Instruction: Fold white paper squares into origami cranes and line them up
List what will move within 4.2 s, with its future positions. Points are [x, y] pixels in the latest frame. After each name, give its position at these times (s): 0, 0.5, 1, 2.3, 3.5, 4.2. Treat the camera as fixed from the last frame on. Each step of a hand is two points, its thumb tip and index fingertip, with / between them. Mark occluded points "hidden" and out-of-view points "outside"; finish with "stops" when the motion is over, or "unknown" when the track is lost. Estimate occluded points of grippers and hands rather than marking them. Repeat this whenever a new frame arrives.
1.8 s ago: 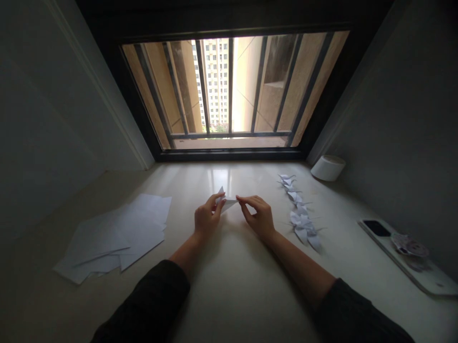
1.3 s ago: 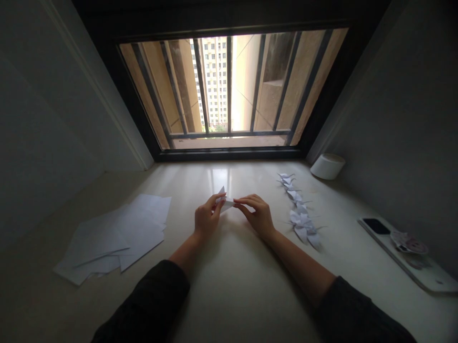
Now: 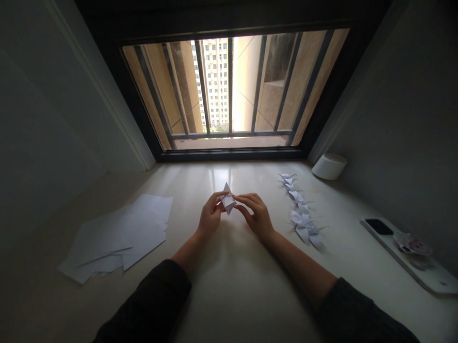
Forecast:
left hand: [225, 205]/[229, 194] [229, 207]/[232, 197] [231, 206]/[232, 197] stops

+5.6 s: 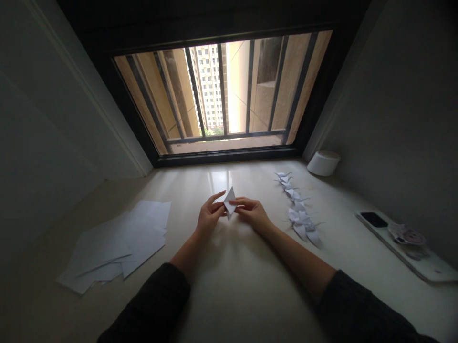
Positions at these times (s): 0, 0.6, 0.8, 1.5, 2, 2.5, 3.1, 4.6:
partly folded white paper crane: [230, 202] [231, 204] [231, 206] [232, 205] [230, 208] [228, 205] [228, 209] [226, 213]
left hand: [228, 206]/[224, 192] [229, 206]/[229, 201] [227, 204]/[228, 202] [232, 209]/[222, 193] [229, 206]/[230, 205] [226, 203]/[228, 205] [228, 204]/[228, 209] [224, 202]/[226, 202]
right hand: [234, 210]/[231, 202] [234, 206]/[233, 202] [235, 205]/[233, 200] [236, 204]/[235, 199] [232, 207]/[230, 201] [232, 206]/[230, 206] [230, 211]/[230, 215] [228, 214]/[231, 220]

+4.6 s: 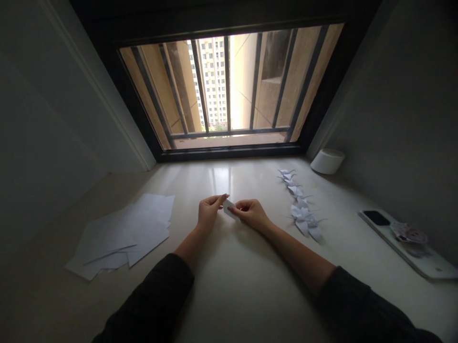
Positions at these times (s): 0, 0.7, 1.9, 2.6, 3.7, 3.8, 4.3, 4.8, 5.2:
partly folded white paper crane: [229, 207] [233, 199] [239, 199] [239, 205] [240, 198] [238, 195] [239, 197] [235, 196] [234, 196]
left hand: [228, 196]/[229, 197] [232, 200]/[233, 202] [238, 205]/[236, 212] [240, 209]/[235, 217] [233, 201]/[229, 211] [231, 199]/[228, 209] [229, 199]/[227, 208] [229, 197]/[227, 191] [231, 200]/[231, 194]
right hand: [231, 208]/[234, 214] [236, 200]/[234, 205] [236, 203]/[234, 202] [242, 195]/[238, 202] [247, 190]/[240, 193] [242, 194]/[241, 185] [242, 195]/[245, 182] [242, 195]/[238, 189] [236, 202]/[234, 194]

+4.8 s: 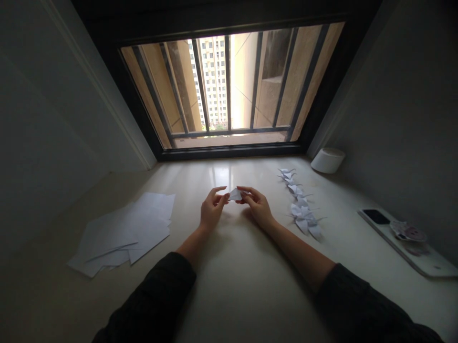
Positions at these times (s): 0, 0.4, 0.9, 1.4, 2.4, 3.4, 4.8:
left hand: [229, 196]/[227, 190] [231, 198]/[231, 192] [233, 200]/[234, 196] [234, 201]/[234, 198] [231, 198]/[231, 195] stops
right hand: [242, 193]/[238, 188] [236, 200]/[234, 193] [238, 198]/[237, 196] [239, 197]/[239, 198] [238, 198]/[238, 193] stops

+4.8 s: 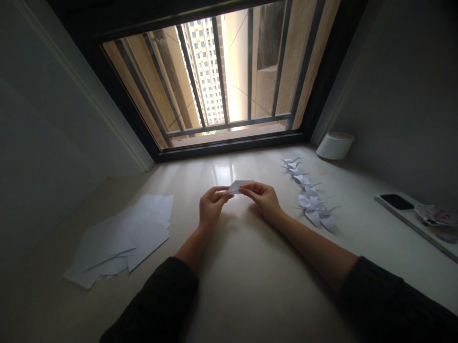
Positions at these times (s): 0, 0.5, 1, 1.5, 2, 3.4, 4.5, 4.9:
partly folded white paper crane: [238, 187] [238, 186] [237, 186] [237, 187] [237, 188] [239, 188] [243, 192] [237, 196]
left hand: [233, 195]/[229, 188] [230, 193]/[229, 190] [233, 194]/[229, 190] [233, 193]/[228, 191] [237, 196]/[231, 185] [236, 195]/[238, 195] [247, 210]/[244, 192] [237, 194]/[238, 201]

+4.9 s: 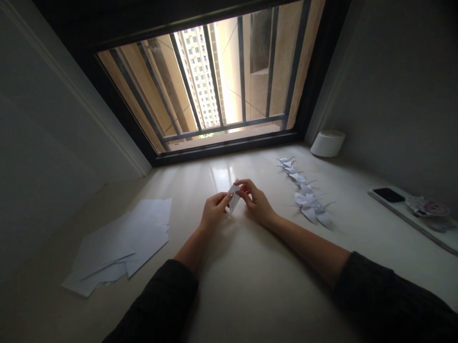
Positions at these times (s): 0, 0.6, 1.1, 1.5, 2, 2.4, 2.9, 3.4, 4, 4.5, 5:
partly folded white paper crane: [234, 196] [225, 191] [226, 191] [227, 192] [227, 192] [228, 192] [229, 194] [229, 193] [227, 190] stops
left hand: [233, 195]/[235, 202] [230, 194]/[207, 180] [233, 197]/[232, 187] [234, 198]/[231, 187] [233, 198]/[231, 187] [234, 199]/[231, 188] [232, 196]/[233, 191] [233, 197]/[233, 192] [230, 194]/[230, 192] [229, 193]/[227, 191] [227, 193]/[226, 191]

